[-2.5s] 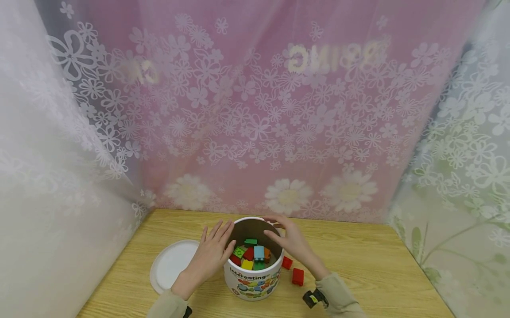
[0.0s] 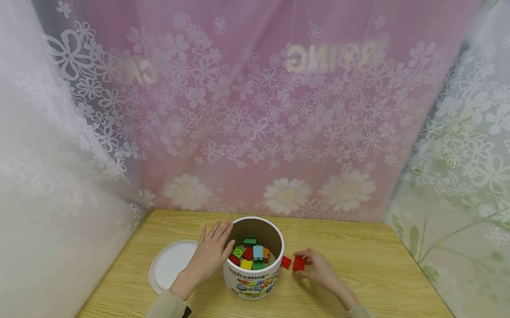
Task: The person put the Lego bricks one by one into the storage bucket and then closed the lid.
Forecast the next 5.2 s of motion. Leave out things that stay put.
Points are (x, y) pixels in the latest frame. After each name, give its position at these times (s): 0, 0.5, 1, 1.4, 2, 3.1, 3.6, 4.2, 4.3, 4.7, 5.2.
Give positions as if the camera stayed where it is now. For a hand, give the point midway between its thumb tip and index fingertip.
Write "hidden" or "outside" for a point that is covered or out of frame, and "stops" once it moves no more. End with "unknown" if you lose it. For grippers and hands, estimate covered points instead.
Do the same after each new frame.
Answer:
red Lego brick: (299, 264) (300, 248) (295, 235) (282, 228) (260, 233) (240, 252) stops
right hand: (300, 263) (300, 247) (296, 235) (283, 228) (260, 232) (256, 230) (267, 225) (287, 224) (288, 226) (290, 233) (286, 246)

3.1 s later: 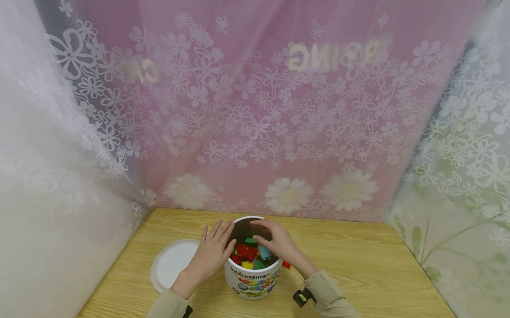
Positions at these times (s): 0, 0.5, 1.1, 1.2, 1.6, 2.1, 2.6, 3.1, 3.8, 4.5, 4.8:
red Lego brick: (286, 264) (286, 264) (286, 264) (286, 264) (286, 264) (286, 264) (288, 259) (288, 259) (295, 240) (293, 229) (283, 226)
right hand: (258, 230) (268, 225) (288, 224) (290, 226) (291, 233) (288, 246) (287, 259) (290, 261) (296, 241) (294, 229) (284, 227)

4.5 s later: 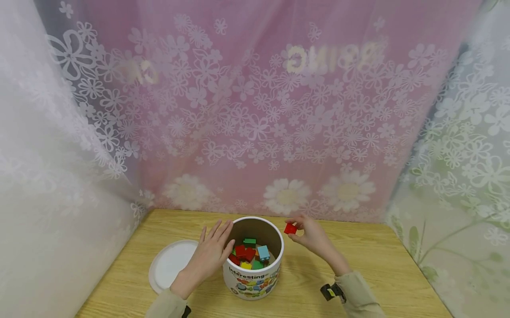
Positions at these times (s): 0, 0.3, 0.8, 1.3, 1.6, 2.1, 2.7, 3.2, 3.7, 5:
red Lego brick: (291, 229) (281, 226) (263, 231) (257, 236) (255, 238) (253, 259) stops
right hand: (292, 229) (282, 227) (265, 232) (258, 236) (256, 237) (257, 230) (259, 226) (252, 223) (226, 231) (196, 266)

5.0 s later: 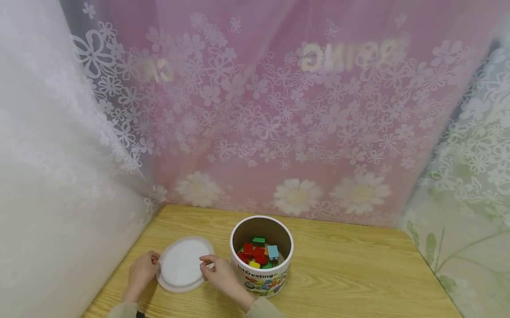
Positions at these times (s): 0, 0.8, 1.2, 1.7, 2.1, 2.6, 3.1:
round white bucket lid: (185, 264) (177, 269) (178, 263) (176, 245) (176, 237) (193, 227) hidden
left hand: (164, 261) (157, 263) (157, 258) (156, 239) (155, 231) (171, 222) unknown
right hand: (206, 262) (206, 266) (210, 259) (210, 243) (212, 233) (229, 221) unknown

